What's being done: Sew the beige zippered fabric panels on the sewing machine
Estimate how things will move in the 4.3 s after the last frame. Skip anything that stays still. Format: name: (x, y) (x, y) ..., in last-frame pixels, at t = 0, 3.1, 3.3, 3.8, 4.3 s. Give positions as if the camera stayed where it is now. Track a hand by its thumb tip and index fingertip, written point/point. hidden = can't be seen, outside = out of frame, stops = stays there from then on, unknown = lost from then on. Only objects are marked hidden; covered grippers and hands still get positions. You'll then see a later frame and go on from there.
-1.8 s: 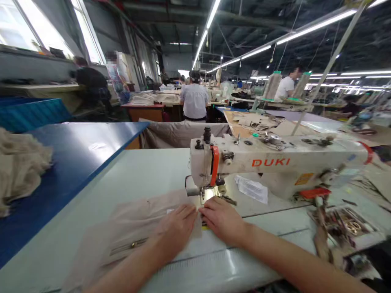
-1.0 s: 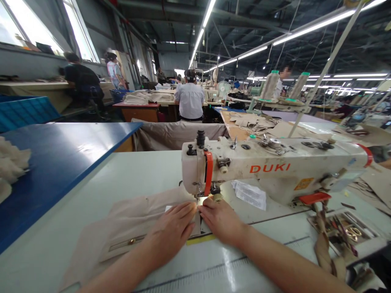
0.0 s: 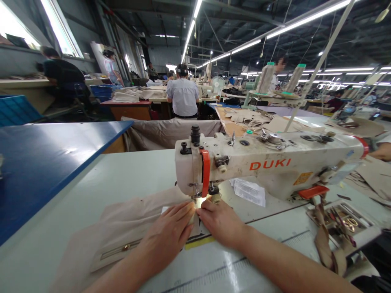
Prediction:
beige zippered fabric panel: (128, 238) (99, 189) stops
beige zippered fabric panel: hidden hidden outside (97, 254) (110, 253)
small white label: (166, 210) (139, 169) stops
left hand: (190, 223)/(199, 209) outside outside/(124, 266) (162, 247)/(169, 221) (172, 243)/(178, 217)
right hand: (199, 216)/(199, 218) (196, 243)/(189, 244) (195, 252)/(186, 252) (253, 199)/(249, 201) (256, 194)/(253, 192)

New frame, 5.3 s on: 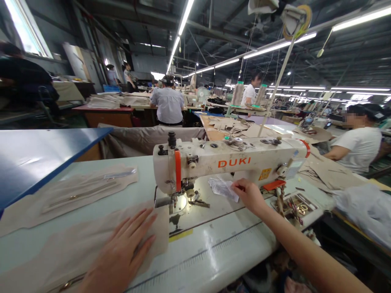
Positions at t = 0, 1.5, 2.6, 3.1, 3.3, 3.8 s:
beige zippered fabric panel: (89, 256) (70, 276) (74, 269) (99, 244) (101, 240) (101, 237)
small white label: (232, 188) hidden (132, 232) hidden hidden hidden
right hand: (234, 188)/(232, 193) (166, 267)/(160, 257) (172, 235)/(171, 231) (178, 218)/(178, 217) stops

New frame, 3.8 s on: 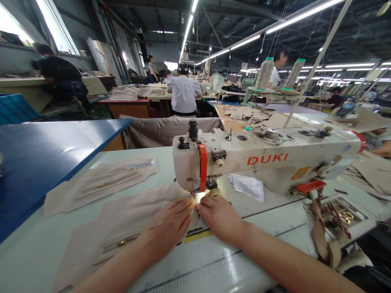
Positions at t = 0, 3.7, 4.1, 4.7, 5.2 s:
beige zippered fabric panel: (123, 232) (94, 191) stops
left hand: (191, 214)/(198, 205) outside outside outside unknown
right hand: (198, 213)/(198, 213) (197, 241)/(195, 232) (197, 240)/(194, 231) (198, 237)/(195, 232) (197, 235)/(195, 231)

